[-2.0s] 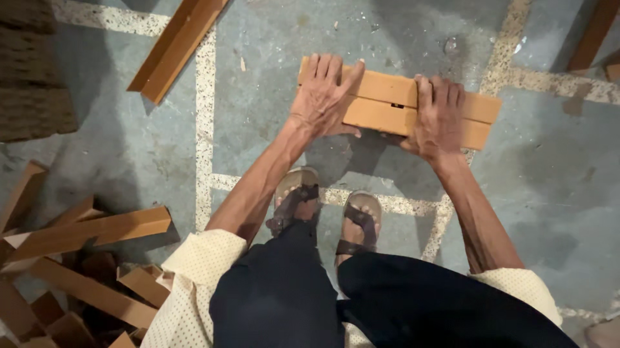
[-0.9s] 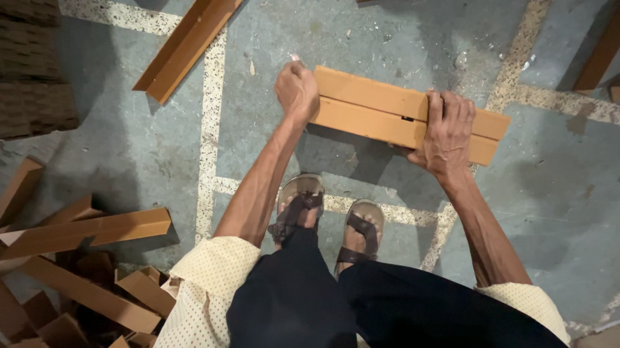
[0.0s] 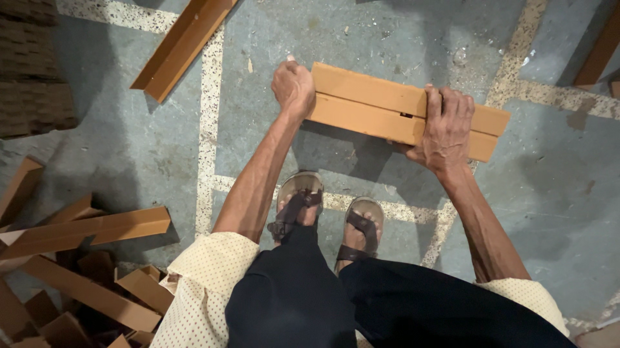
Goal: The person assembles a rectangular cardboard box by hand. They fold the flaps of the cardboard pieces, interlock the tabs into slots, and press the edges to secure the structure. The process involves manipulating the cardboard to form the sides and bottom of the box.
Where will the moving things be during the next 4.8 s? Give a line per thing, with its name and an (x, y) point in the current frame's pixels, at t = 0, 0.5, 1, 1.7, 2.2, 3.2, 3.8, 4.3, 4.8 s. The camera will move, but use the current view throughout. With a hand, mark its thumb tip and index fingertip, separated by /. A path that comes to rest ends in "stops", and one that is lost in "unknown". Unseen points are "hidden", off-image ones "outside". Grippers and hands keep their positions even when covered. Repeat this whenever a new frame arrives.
long brown cardboard box: (404, 113) (405, 113) (403, 115) (402, 114) (403, 115) (402, 114) (391, 116) (384, 115) (382, 116)
left hand: (291, 58)/(295, 68) (290, 59)/(294, 68) (289, 61)/(292, 68) (288, 61)/(292, 68) (289, 61)/(293, 69) (290, 63)/(295, 70) (283, 63)/(287, 73) stops
right hand: (391, 143)/(430, 89) (392, 141)/(430, 90) (398, 145)/(430, 88) (401, 143)/(432, 88) (405, 145)/(432, 88) (408, 145)/(432, 88) (467, 97)/(500, 74) (533, 99)/(484, 108) (529, 102)/(480, 110)

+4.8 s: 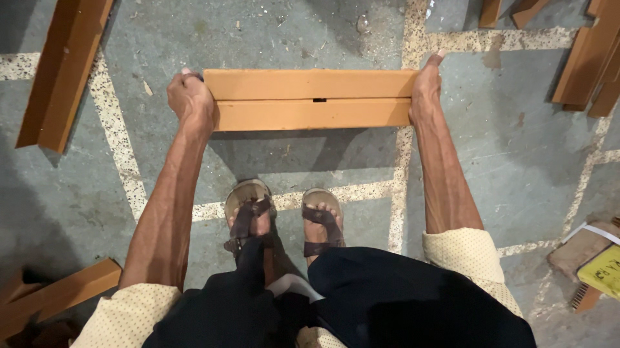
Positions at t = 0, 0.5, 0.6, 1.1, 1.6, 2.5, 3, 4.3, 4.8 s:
right hand: (446, 52)/(406, 70) (428, 41)/(404, 62) stops

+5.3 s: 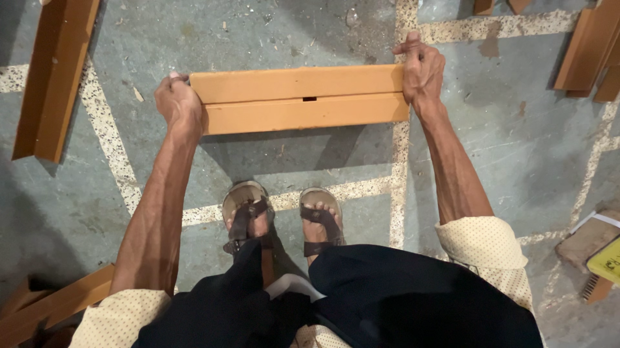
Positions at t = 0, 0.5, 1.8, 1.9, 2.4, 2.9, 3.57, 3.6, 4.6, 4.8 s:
right hand: (417, 32)/(396, 54) (416, 32)/(397, 54) (415, 31)/(396, 54) (415, 31)/(397, 53) (415, 31)/(398, 55) (435, 40)/(396, 71) (430, 40)/(397, 67) (430, 41)/(397, 66) (320, 58)/(336, 9) (276, 62)/(288, 8)

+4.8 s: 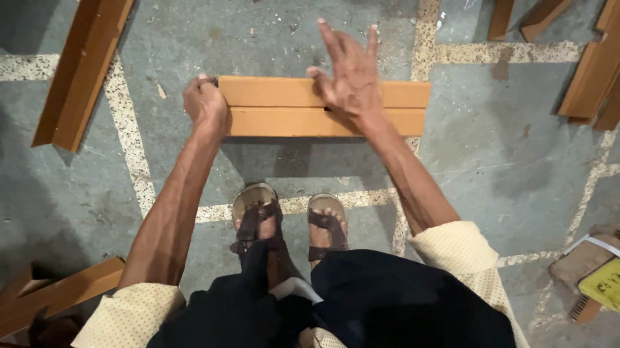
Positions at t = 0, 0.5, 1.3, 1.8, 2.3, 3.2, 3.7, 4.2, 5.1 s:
left hand: (203, 75)/(215, 83) (204, 79)/(217, 84) (207, 56)/(190, 51) (386, 61)/(358, 16) (278, 41)/(231, 11) (245, 44)/(221, 23) (407, 126)/(404, 83) (275, 67)/(239, 33) (224, 49)/(210, 46)
right hand: (308, 67)/(325, 17) (217, 81)/(224, 31) (386, 61)/(406, 37) (385, 58)/(392, 43) (397, 61)/(399, 51) (383, 77)/(399, 54) (410, 73)/(437, 55) (418, 74)/(442, 56) (366, 77)/(387, 43)

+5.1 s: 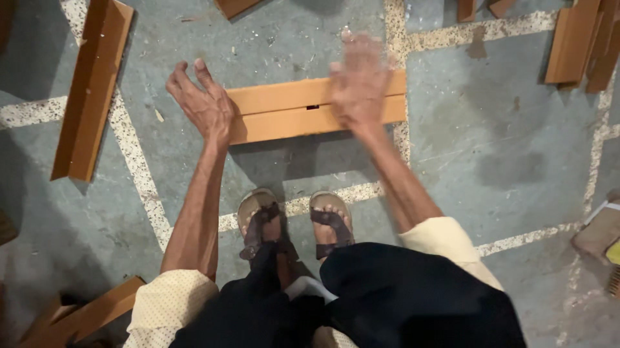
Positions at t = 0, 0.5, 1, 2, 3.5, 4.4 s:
long brown cardboard box: (308, 107) (308, 107) (307, 102) (308, 103) (306, 98) (303, 90)
left hand: (198, 63)/(185, 63) (325, 87)/(302, 48) (240, 63)/(199, 49) (190, 75)/(178, 68) (227, 124)/(210, 110) (212, 96)/(203, 87)
right hand: (336, 72)/(351, 38) (371, 61)/(390, 39) (375, 57)/(392, 34) (377, 62)/(402, 34) (400, 103)/(389, 102) (393, 91)/(391, 93)

